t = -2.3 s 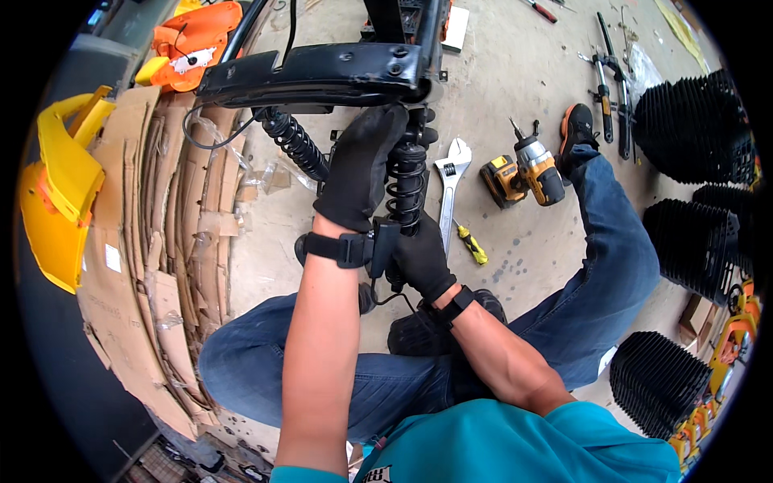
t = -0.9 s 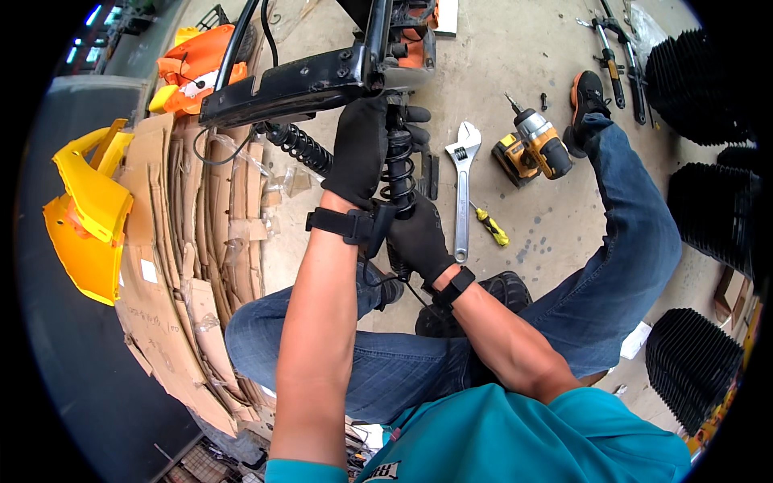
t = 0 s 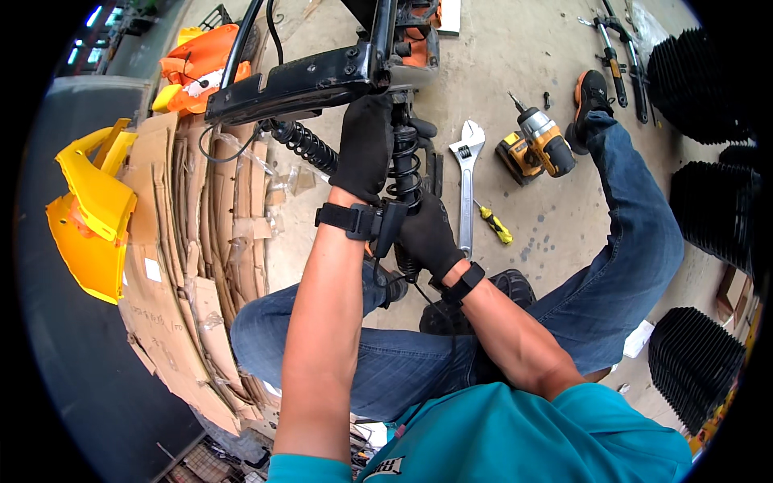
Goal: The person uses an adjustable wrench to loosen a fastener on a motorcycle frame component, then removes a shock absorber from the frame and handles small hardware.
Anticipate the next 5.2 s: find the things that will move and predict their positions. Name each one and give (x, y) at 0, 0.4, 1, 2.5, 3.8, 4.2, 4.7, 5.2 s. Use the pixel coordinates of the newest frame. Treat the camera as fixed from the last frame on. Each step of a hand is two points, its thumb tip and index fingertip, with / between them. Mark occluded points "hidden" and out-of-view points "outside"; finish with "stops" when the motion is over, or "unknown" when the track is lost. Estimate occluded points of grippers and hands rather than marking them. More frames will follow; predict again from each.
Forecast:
black coil-spring shock absorber: (406, 175) (405, 191) (409, 188) (397, 186) (407, 193) (387, 195) (387, 189) (424, 166)
left hand: (389, 91)/(409, 91) (358, 201)/(366, 195) (432, 265)/(419, 250) (409, 264)/(401, 246) (432, 268)/(424, 255) (425, 271)/(417, 255) (429, 254)/(421, 239) (444, 226)/(435, 213)
right hand: (384, 212)/(392, 206) (381, 218)/(393, 216) (390, 211)/(394, 208) (378, 30)/(370, 2) (447, 73)/(426, 59) (420, 103)/(408, 58) (426, 102)/(408, 60) (439, 107)/(420, 60)

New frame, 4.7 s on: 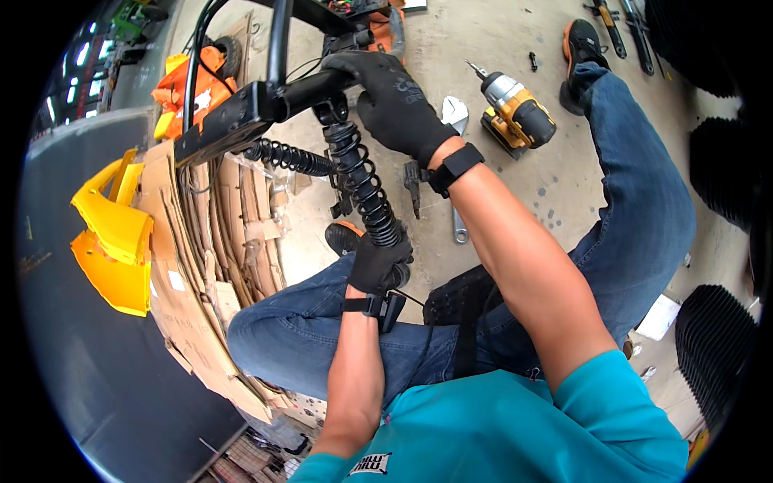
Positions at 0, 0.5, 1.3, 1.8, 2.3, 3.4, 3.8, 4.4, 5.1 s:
black coil-spring shock absorber: (361, 184) (392, 158) (403, 164) (404, 164) (397, 146) (362, 140) (362, 137) (364, 151) (369, 154)
yellow-handled screwdriver: (482, 207) (482, 207) (482, 207) (482, 207) (482, 207) (468, 185) (478, 191) (490, 205) (490, 205)
left hand: (410, 244)/(403, 229) (429, 213)/(420, 200) (430, 200)/(420, 194) (430, 202)/(420, 196) (424, 202)/(411, 190) (413, 166)/(406, 162) (413, 164)/(406, 160) (414, 171)/(409, 163) (418, 175)/(407, 160)
right hand: (367, 94)/(333, 60) (380, 97)/(351, 55) (373, 112)/(363, 77) (355, 124)/(364, 87) (434, 122)/(434, 91) (466, 204)/(465, 205) (480, 193)/(487, 195) (549, 86)/(545, 73) (541, 77)/(544, 73)

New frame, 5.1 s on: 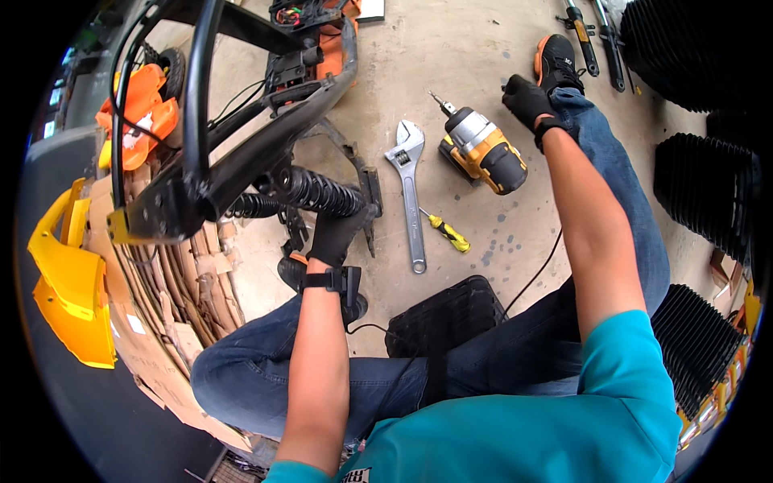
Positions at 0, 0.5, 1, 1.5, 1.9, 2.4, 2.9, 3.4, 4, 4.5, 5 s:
black coil-spring shock absorber: (319, 193) (332, 161) (350, 145) (345, 148) (343, 145) (318, 151) (317, 176) stops
small black bolt: (505, 88) (540, 33) (460, 191) (429, 213) (418, 220) (414, 212) (396, 233) (378, 258) (378, 257) (377, 265) (372, 260)
left hand: (372, 211)/(360, 193) (378, 203)/(366, 177) (381, 184)/(372, 174) (378, 181)/(368, 174) (373, 175)/(361, 158) (361, 190)/(358, 166) (379, 240)/(374, 215) (377, 264)/(375, 236) (395, 270)/(383, 222) (368, 265)/(370, 237) (369, 257)/(371, 238)
right hand: (505, 93)/(509, 89) (554, 43)/(550, 30) (494, 188)/(480, 165) (461, 206)/(446, 187) (448, 212)/(435, 197) (432, 210)/(425, 191) (419, 230)/(412, 205) (403, 257)/(389, 218) (402, 255)/(392, 225) (411, 226)/(405, 234) (404, 264)/(386, 234)

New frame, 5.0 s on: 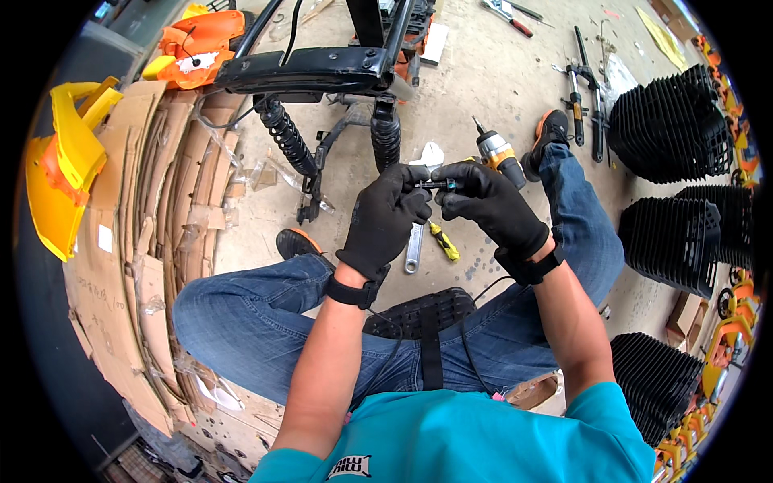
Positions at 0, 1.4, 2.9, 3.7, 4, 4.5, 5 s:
small black bolt: (435, 185) (441, 193) (446, 195) (447, 204) (450, 199) stops
left hand: (421, 195)/(425, 182) (427, 186)/(431, 201) (440, 188)/(440, 207) (439, 200)/(446, 210) (445, 200)/(449, 212) (446, 198)/(448, 214) (447, 205)/(452, 224)
right hand: (450, 201)/(438, 181) (449, 191)/(444, 194) (454, 196)/(452, 192) (455, 200)/(447, 191) (457, 189)/(452, 195) (464, 189)/(453, 176) (467, 196)/(461, 188)

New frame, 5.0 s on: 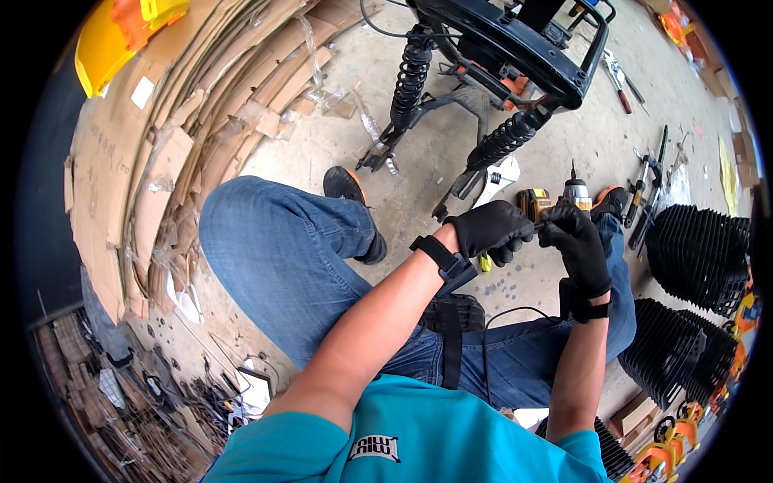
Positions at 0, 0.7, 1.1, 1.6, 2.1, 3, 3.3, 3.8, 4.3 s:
black coil-spring shock absorber: (504, 140) (504, 140) (504, 140) (506, 134) (509, 137) (497, 133) (512, 143) (525, 154) (525, 157)
small black bolt: (539, 225) (537, 199) (539, 185) (543, 168) (544, 131) (534, 124) hidden hidden hidden
left hand: (530, 224)/(525, 243) (523, 199)/(527, 210) (508, 190)/(495, 177) (518, 160)/(512, 134) (512, 160)/(508, 147) (509, 161)/(506, 144) (509, 161)/(508, 152) (518, 166)/(516, 156) (521, 166)/(514, 154)
right hand: (551, 225)/(547, 216) (541, 210)/(541, 200) (564, 196)/(550, 194) (548, 183)/(544, 172) (555, 148)/(552, 136) (543, 133)/(543, 126) (550, 134)/(546, 133) (564, 150)/(556, 143) (567, 143)/(556, 157)

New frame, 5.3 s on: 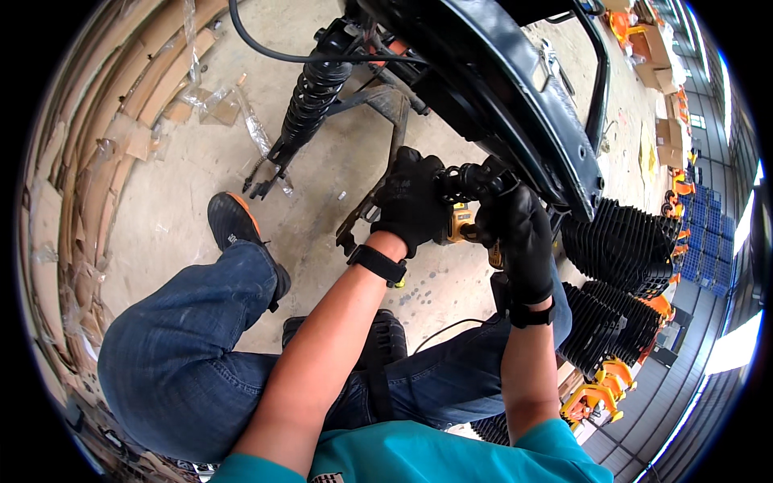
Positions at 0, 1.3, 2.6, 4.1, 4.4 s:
black coil-spring shock absorber: (452, 185) (435, 182) (431, 173) (443, 207) (445, 212)
left hand: (444, 196)/(439, 184) (428, 200)/(427, 184) (336, 202)/(334, 196) (358, 218)/(356, 225) (356, 224)/(356, 229)
right hand: (509, 200)/(491, 204) (557, 163)/(535, 137) (386, 199)/(391, 188) (400, 219)/(402, 198) (405, 220)/(408, 198)

